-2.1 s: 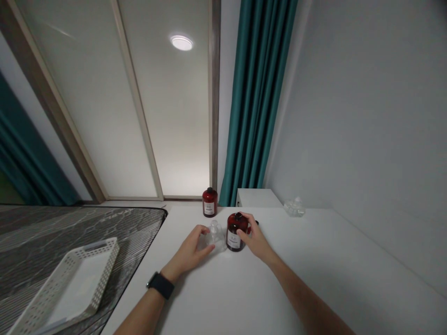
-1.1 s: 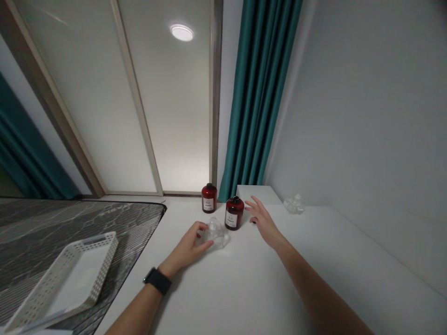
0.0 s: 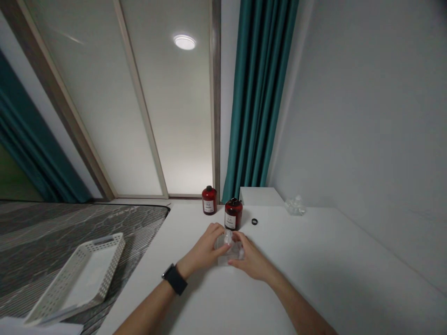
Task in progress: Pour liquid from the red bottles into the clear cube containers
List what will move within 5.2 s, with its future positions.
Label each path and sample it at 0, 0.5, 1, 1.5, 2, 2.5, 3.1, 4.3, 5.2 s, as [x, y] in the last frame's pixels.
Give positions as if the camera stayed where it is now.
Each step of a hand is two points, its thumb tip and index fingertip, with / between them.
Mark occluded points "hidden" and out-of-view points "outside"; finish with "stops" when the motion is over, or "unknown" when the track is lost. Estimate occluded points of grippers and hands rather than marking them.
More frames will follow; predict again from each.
left hand: [230, 244]/[232, 238] [229, 246]/[231, 244] [231, 246]/[231, 245] [227, 254]/[228, 239] [228, 258]/[228, 237] stops
right hand: [230, 263]/[231, 234] [228, 267]/[229, 242] [229, 267]/[232, 244] [233, 265]/[234, 238] [241, 241]/[236, 229] [233, 248]/[234, 224] stops

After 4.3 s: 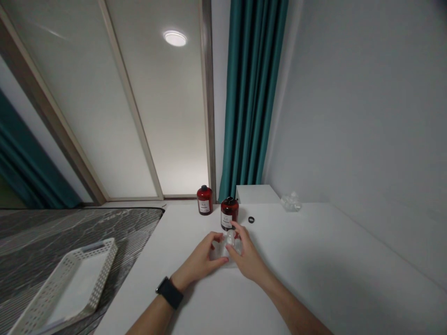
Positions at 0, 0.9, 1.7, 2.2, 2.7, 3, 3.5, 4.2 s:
clear pump cap with tube: [230, 236] [231, 237] [233, 233] [243, 228] [246, 226] [250, 224] [248, 224] [254, 220]
right hand: [230, 246]/[231, 222] [228, 248]/[231, 223] [232, 238]/[232, 221] [238, 229]/[235, 222] [241, 228]/[239, 220] [245, 225]/[243, 219] [244, 225]/[243, 220] [253, 219]/[247, 214]

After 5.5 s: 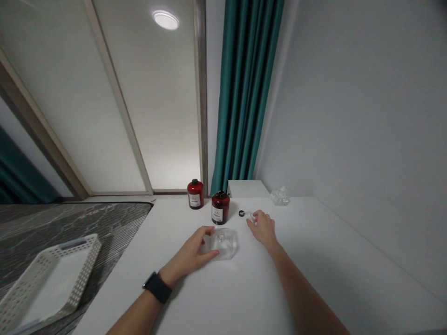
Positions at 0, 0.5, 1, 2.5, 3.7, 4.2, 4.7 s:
red bottle with white label: [220, 208] [220, 208] [220, 208] [220, 208] [220, 208] [218, 210] [227, 225]
clear cube container: [223, 244] [223, 243] [222, 243] [214, 243] [209, 241] [208, 241] [205, 242]
left hand: [215, 251]/[215, 232] [215, 251]/[215, 231] [215, 251]/[215, 232] [207, 241]/[214, 228] [208, 245]/[211, 230] stops
right hand: [249, 219]/[253, 217] [251, 219]/[255, 219] [250, 218]/[254, 219] [223, 235]/[222, 233] [225, 209]/[232, 197] [218, 200]/[224, 194] [229, 213]/[227, 208]

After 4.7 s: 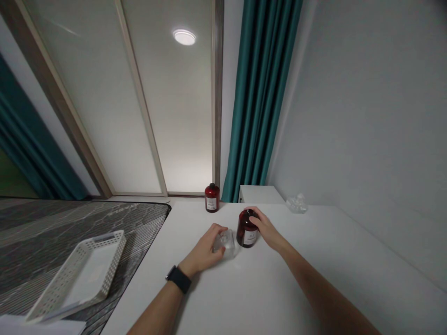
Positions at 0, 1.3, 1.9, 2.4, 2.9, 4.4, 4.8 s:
red bottle with white label: [248, 229] [254, 235] [254, 238] [252, 237] [251, 241] stops
left hand: [227, 248]/[230, 233] [229, 250]/[227, 230] [231, 254]/[226, 227] [231, 254]/[226, 233] [230, 248]/[225, 228] [230, 246]/[223, 222] [232, 251]/[226, 222]
right hand: [249, 217]/[246, 212] [252, 233]/[256, 217] [249, 241]/[255, 217] [246, 240]/[252, 222] [247, 242]/[254, 218] [243, 246]/[250, 217] [244, 251]/[246, 224]

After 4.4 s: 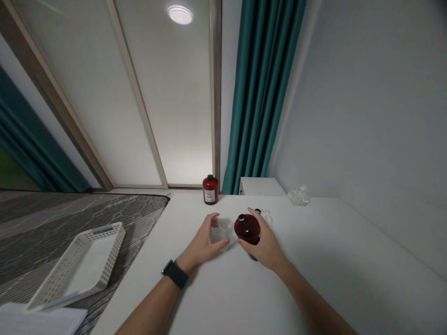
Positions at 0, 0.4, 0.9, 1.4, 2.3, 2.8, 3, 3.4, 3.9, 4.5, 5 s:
red bottle with white label: [248, 232] [246, 233] [249, 230] [247, 230] [245, 234] [247, 241] stops
clear cube container: [222, 232] [223, 233] [226, 231] [225, 235] [220, 237] [222, 242] [223, 244] [223, 244] [221, 243] stops
left hand: [227, 240]/[220, 215] [229, 245]/[223, 215] [233, 243]/[226, 215] [231, 249]/[224, 223] [225, 251]/[219, 220] [226, 257]/[221, 224] [227, 260]/[223, 227] [226, 260]/[224, 226] [226, 259]/[223, 227] [225, 253]/[219, 228] [226, 252]/[223, 225]
right hand: [241, 239]/[248, 210] [241, 244]/[244, 217] [243, 244]/[247, 212] [241, 242]/[246, 214] [240, 245]/[243, 212] [246, 255]/[242, 218] [248, 258]/[243, 224] [248, 260]/[243, 225] stops

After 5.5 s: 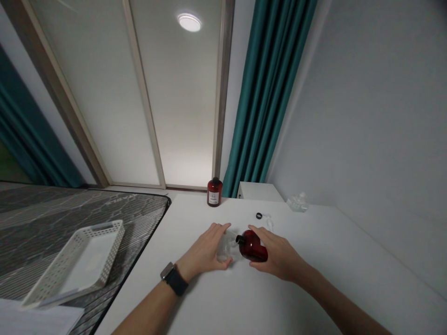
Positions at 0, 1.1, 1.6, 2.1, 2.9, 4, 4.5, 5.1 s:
left hand: [228, 260]/[233, 226] [235, 265]/[234, 235] stops

